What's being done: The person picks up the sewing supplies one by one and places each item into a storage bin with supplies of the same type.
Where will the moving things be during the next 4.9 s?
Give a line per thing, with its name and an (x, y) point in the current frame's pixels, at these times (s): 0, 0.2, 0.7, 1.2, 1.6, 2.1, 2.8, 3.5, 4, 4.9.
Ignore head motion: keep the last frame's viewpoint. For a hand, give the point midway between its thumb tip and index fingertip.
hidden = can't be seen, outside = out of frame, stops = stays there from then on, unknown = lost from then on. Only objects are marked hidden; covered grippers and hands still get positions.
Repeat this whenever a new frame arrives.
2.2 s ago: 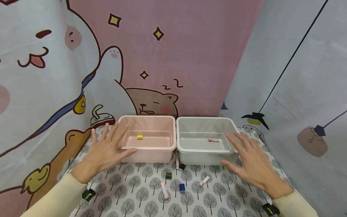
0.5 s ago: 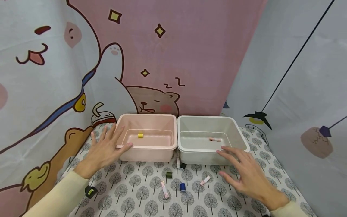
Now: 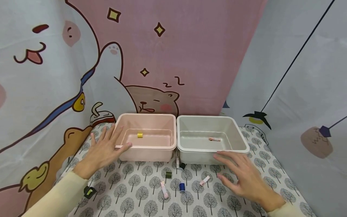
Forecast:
small pink ribbon bundle: (204, 180) (204, 180) (204, 180) (204, 180) (204, 180) (204, 180) (204, 180) (205, 181) (204, 181) (205, 173)
right hand: (220, 167) (219, 169) (214, 174) (210, 176) (207, 178) (204, 181) (204, 183) (204, 186) (204, 184) (207, 176)

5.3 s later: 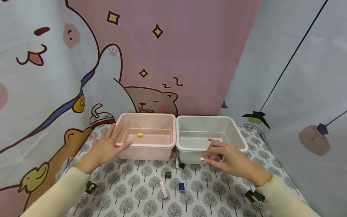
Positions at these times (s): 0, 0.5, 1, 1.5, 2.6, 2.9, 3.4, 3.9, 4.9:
small pink ribbon bundle: (205, 159) (205, 141) (202, 131) (197, 126) (195, 141) stops
right hand: (207, 162) (207, 142) (204, 133) (200, 128) (200, 124) (200, 129) (202, 142) (203, 154) (192, 174)

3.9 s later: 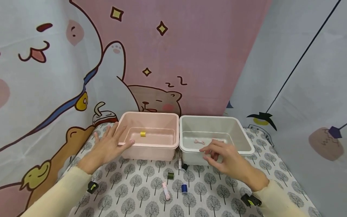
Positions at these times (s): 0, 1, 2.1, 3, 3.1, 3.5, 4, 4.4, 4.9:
blue thread spool: (184, 189) (184, 189) (184, 189) (184, 188) (184, 188) (184, 188) (183, 186) (182, 182) (181, 177)
right hand: (207, 156) (195, 177) (184, 190) (185, 192) (185, 192) (185, 191) (184, 189) (184, 185) (182, 179)

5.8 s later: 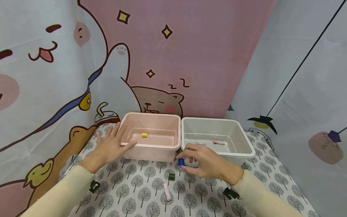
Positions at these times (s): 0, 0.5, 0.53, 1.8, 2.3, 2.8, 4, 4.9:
blue thread spool: (181, 163) (177, 151) (177, 150) (165, 127) (159, 121) (156, 118) (154, 136) (154, 136)
right hand: (182, 165) (179, 154) (179, 153) (167, 128) (160, 123) (158, 119) (156, 117) (159, 121)

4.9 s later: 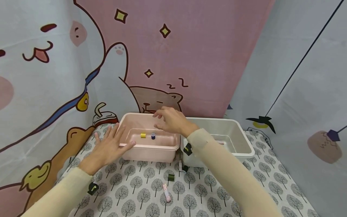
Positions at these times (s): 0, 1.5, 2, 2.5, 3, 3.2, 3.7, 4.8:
right hand: (157, 122) (163, 141) (165, 148) (168, 155) (168, 167) (168, 174) (167, 185) (168, 195)

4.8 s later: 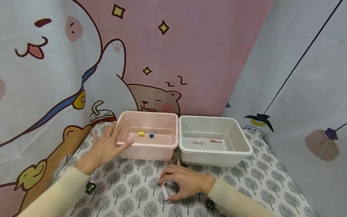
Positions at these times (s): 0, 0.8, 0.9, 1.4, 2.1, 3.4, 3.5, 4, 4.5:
long pink ribbon bundle: (165, 191) (165, 192) (165, 192) (165, 192) (164, 190) (165, 182) (165, 182) (166, 179) (167, 175)
right hand: (166, 193) (165, 194) (165, 194) (165, 194) (165, 193) (166, 184) (166, 184) (167, 181) (168, 177)

